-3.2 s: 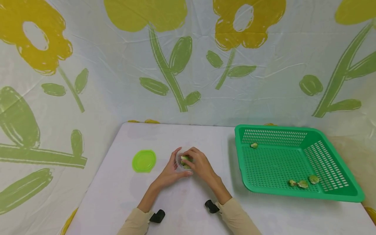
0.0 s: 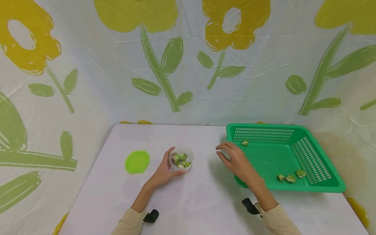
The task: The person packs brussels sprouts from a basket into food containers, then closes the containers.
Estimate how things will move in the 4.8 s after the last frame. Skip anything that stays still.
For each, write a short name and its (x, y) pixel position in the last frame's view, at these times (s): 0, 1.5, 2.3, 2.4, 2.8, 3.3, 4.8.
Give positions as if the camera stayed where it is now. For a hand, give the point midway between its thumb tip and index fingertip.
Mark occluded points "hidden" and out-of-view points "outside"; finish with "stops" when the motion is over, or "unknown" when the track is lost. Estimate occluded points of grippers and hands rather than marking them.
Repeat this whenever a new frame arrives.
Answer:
brussels sprout: (281, 178) (281, 178) (281, 178) (281, 178) (281, 178) (281, 178) (274, 162)
right hand: (218, 153) (264, 157) (275, 167) (276, 168) (283, 173) (282, 180) (274, 165)

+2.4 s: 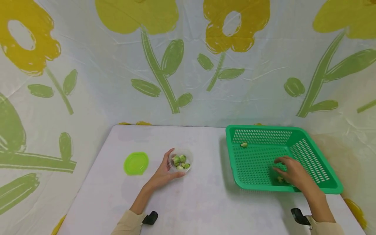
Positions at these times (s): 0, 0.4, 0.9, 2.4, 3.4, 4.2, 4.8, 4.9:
brussels sprout: (281, 179) (281, 179) (280, 180) (273, 164) (260, 154) (246, 150) (229, 150) (226, 150)
right hand: (275, 169) (282, 175) (281, 181) (273, 167) (258, 157) (245, 153) (228, 152) (226, 153)

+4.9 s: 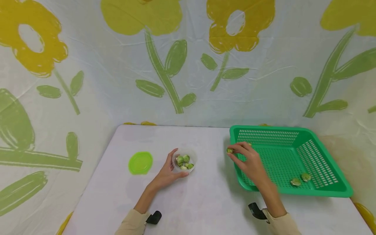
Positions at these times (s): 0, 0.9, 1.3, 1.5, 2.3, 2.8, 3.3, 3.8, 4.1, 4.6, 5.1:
brussels sprout: (230, 151) (203, 152) (194, 155) (191, 156) (184, 162) stops
right hand: (229, 153) (202, 155) (192, 157) (190, 159) (183, 164) (182, 165) (183, 165) (187, 163) (192, 160) (202, 153) (215, 145)

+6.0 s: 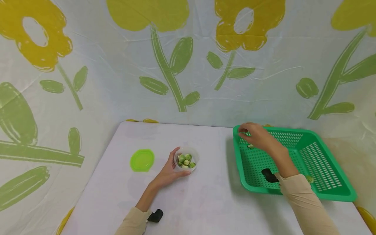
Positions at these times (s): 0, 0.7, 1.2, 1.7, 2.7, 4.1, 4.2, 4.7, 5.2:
brussels sprout: (251, 146) (251, 146) (251, 146) (251, 146) (251, 147) (250, 143) (249, 142) (247, 138) (239, 138)
right hand: (241, 136) (248, 139) (251, 143) (250, 146) (251, 150) (249, 146) (249, 145) (247, 141) (239, 141)

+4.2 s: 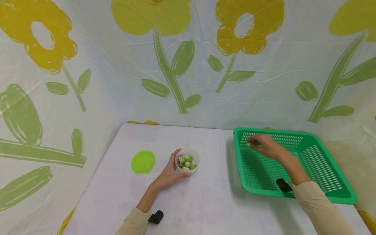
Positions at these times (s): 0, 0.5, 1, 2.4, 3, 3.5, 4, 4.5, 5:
brussels sprout: (249, 144) (247, 140) (239, 139) (204, 151) (193, 156) (188, 161) (186, 162) stops
right hand: (249, 147) (248, 143) (240, 143) (203, 154) (193, 158) (188, 163) (186, 165) (185, 168) (185, 167)

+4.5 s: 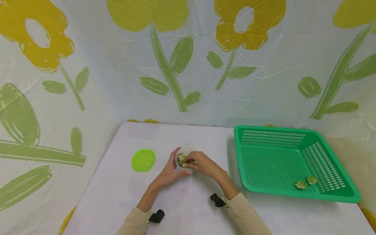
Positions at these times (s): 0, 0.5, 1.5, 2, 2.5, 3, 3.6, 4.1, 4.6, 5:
right hand: (185, 166) (185, 166) (199, 159) (214, 155) (231, 151) (251, 148) (273, 148) (285, 154) (293, 165) (295, 174)

